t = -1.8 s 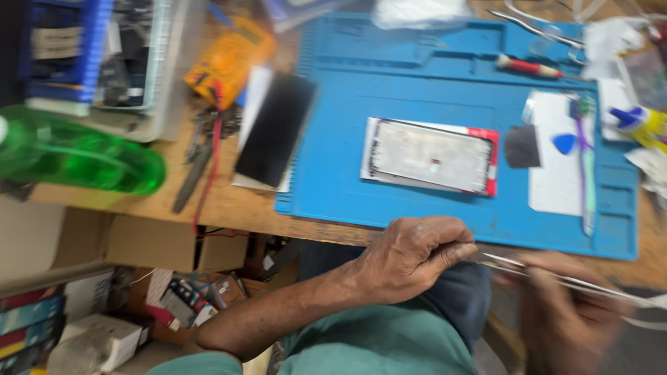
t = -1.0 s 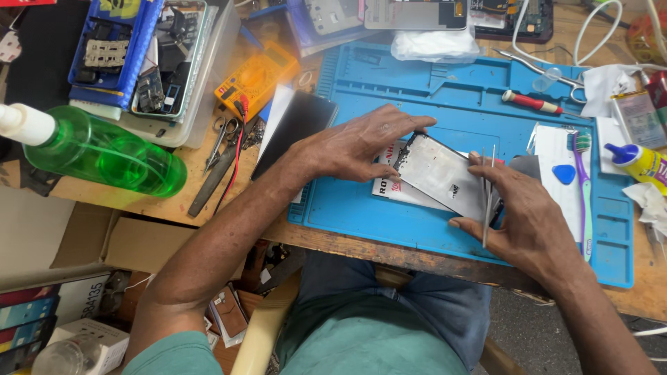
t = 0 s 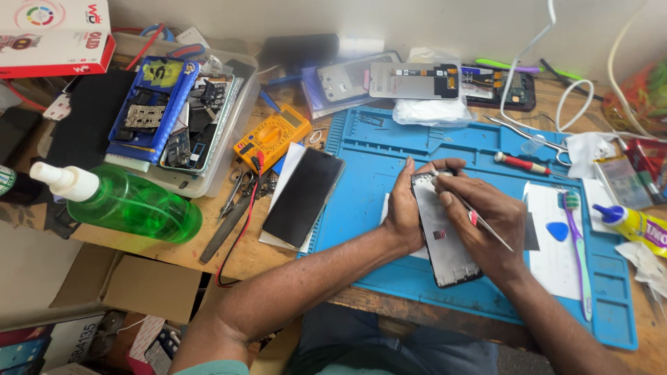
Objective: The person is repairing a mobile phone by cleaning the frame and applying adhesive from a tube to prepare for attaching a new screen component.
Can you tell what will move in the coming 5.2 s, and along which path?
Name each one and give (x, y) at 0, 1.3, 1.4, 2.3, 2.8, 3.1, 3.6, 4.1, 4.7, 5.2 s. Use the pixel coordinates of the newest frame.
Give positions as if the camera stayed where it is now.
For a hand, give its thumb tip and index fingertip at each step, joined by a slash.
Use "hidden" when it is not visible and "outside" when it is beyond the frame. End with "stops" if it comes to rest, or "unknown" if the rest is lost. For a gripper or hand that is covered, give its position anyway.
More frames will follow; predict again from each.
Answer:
silver phone frame with black rim: (444, 229) (444, 231) (444, 232) (443, 233) (449, 236) (449, 237) (449, 237) (448, 239) (453, 231) (462, 223)
metal tweezers: (477, 217) (466, 211) (467, 211) (482, 216) (486, 212) (487, 212) (490, 212) (488, 208) (491, 212) (494, 210)
left hand: (409, 155)/(460, 165) (418, 163)/(465, 173) (420, 164)/(468, 174) (426, 162)/(477, 179) (432, 164)/(480, 182) (433, 165)/(479, 184) (434, 165)/(481, 184) (434, 170)/(477, 188) (432, 153)/(485, 176) (433, 156)/(489, 167)
right hand: (447, 197)/(444, 176) (435, 200)/(434, 183) (437, 201)/(434, 183) (443, 202)/(438, 190) (445, 199)/(442, 186) (446, 200)/(442, 186) (447, 200)/(443, 187) (447, 201)/(444, 189) (447, 208)/(443, 193) (451, 203)/(449, 189)

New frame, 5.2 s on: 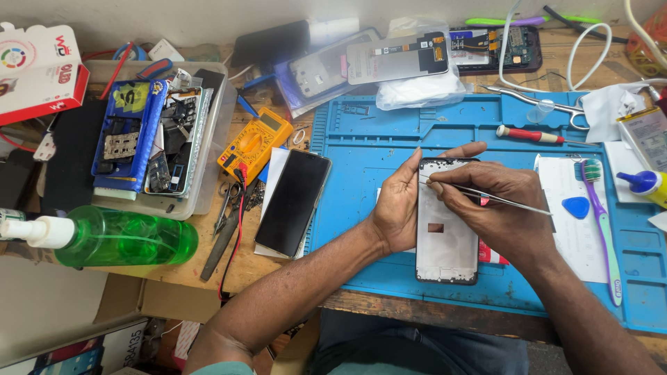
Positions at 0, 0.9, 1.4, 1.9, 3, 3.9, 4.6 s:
silver phone frame with black rim: (448, 223) (450, 223) (440, 239) (434, 240) stops
metal tweezers: (490, 198) (495, 217) (512, 187) (524, 240) (507, 259) (523, 251) (521, 244)
left hand: (417, 142)/(480, 149) (422, 139)/(480, 149) (433, 140)/(486, 173) (405, 283)/(399, 218) (409, 286)/(405, 234) stops
right hand: (441, 194)/(438, 178) (442, 210)/(437, 195) (474, 187)/(476, 173) (498, 227)/(504, 211) (481, 238)/(484, 222) (489, 229)/(490, 215) (481, 225)/(481, 210)

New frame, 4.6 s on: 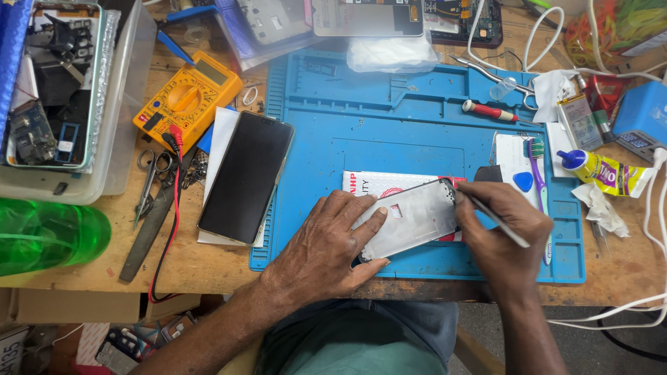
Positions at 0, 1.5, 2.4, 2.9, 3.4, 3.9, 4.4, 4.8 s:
silver phone frame with black rim: (406, 219) (401, 225) (400, 225) (402, 227) (402, 230) (403, 231) (402, 235) (405, 236)
metal tweezers: (493, 218) (405, 227) (403, 231) (399, 229) (401, 234) (398, 234) (397, 236) (404, 237)
left hand: (385, 267)/(380, 212) (366, 272)/(347, 208) (370, 274)/(333, 192) (369, 274)/(335, 195) (369, 274)/(332, 190) (369, 273)/(335, 193) (362, 269)/(338, 192) (363, 269)/(342, 192)
right hand: (455, 200)/(455, 186) (376, 219)/(377, 209) (364, 226)/(367, 218) (365, 223)/(368, 213) (365, 227)/(366, 219) (365, 228)/(367, 217) stops

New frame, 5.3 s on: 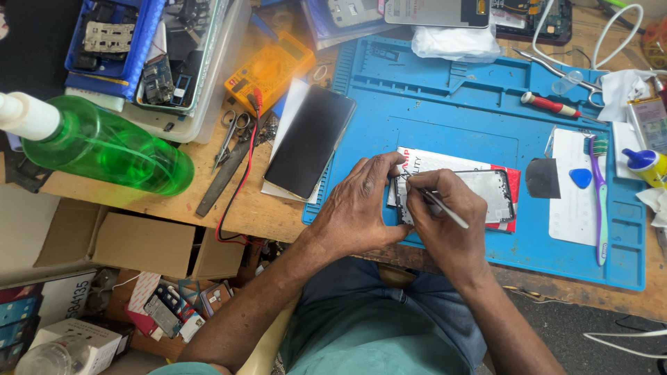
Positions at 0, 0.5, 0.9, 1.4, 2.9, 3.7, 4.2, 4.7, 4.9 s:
silver phone frame with black rim: (454, 197) (452, 199) (455, 198) (456, 196) (454, 196) (452, 196) (461, 197) (473, 198) (469, 195)
metal tweezers: (438, 203) (504, 195) (549, 191) (557, 192) (526, 213) (544, 201) (618, 211) outside outside
crumpled white tissue: (653, 205) (653, 205) (653, 205) (653, 205) (653, 205) (653, 205) (653, 205) (653, 205) outside
left hand: (408, 229)/(400, 157) (410, 229)/(408, 171) (409, 230)/(412, 173) (409, 230)/(412, 173) (413, 231)/(409, 174) (409, 230)/(408, 175) (413, 230)/(408, 175) (424, 231)/(426, 172) (422, 231)/(423, 170)
right hand: (417, 188)/(420, 182) (458, 180)/(461, 173) (495, 179)/(496, 171) (512, 181)/(513, 174) (495, 190)/(500, 183) (516, 179)/(519, 176) (562, 197)/(569, 193) outside outside

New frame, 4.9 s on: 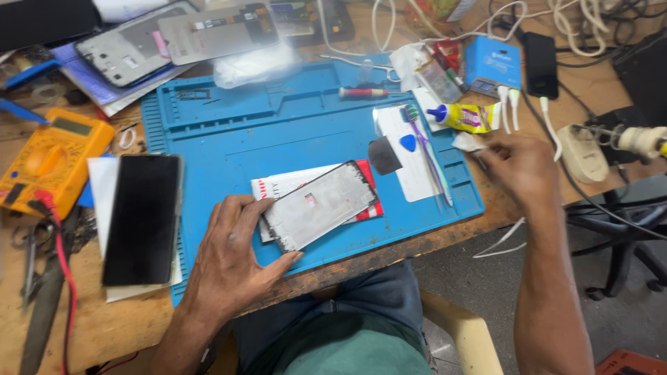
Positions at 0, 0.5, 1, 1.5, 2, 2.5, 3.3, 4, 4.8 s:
silver phone frame with black rim: (319, 206) (302, 216) (299, 213) (309, 215) (309, 214) (297, 210) (294, 208) (295, 211) (293, 204)
metal tweezers: (495, 146) (453, 160) stops
crumpled white tissue: (471, 145) (268, 190) (321, 162) (332, 165) (367, 201) (271, 200) (310, 226) (301, 164) (289, 233)
left hand: (296, 259)/(269, 203) (284, 263)/(233, 182) (278, 261)/(230, 183) (281, 259)/(255, 206) (283, 260)/(254, 206) (281, 262)/(240, 189) stops
right hand: (488, 152)/(497, 138) (292, 194)/(285, 186) (327, 174)/(333, 163) (336, 175)/(343, 165) (384, 225)/(365, 207) (287, 241)/(278, 196) (329, 238)/(316, 223) (293, 221)/(303, 158) (308, 294)/(295, 232)

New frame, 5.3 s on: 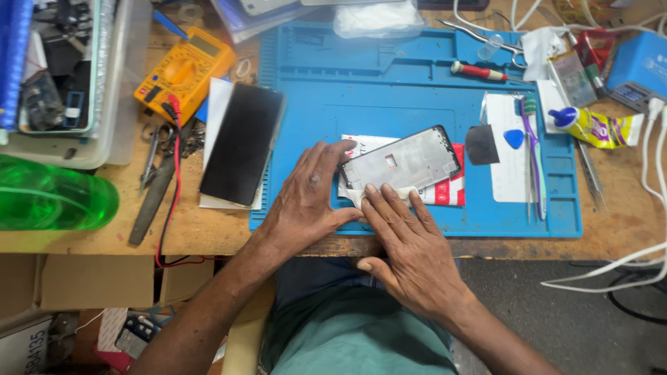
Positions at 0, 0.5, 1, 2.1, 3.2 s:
silver phone frame with black rim: (400, 167) (414, 166) (412, 172) (433, 170) (402, 165)
crumpled white tissue: (375, 194) (424, 121) (402, 180) hidden (520, 150)
left hand: (363, 219)/(354, 143) (366, 209)/(358, 143) (385, 232)/(379, 155) (383, 213)/(377, 154) (395, 220)/(394, 167)
right hand: (354, 269)/(367, 200) (408, 177)/(430, 125) (415, 224)/(407, 203) (457, 149)/(443, 130) (415, 210)/(434, 151)

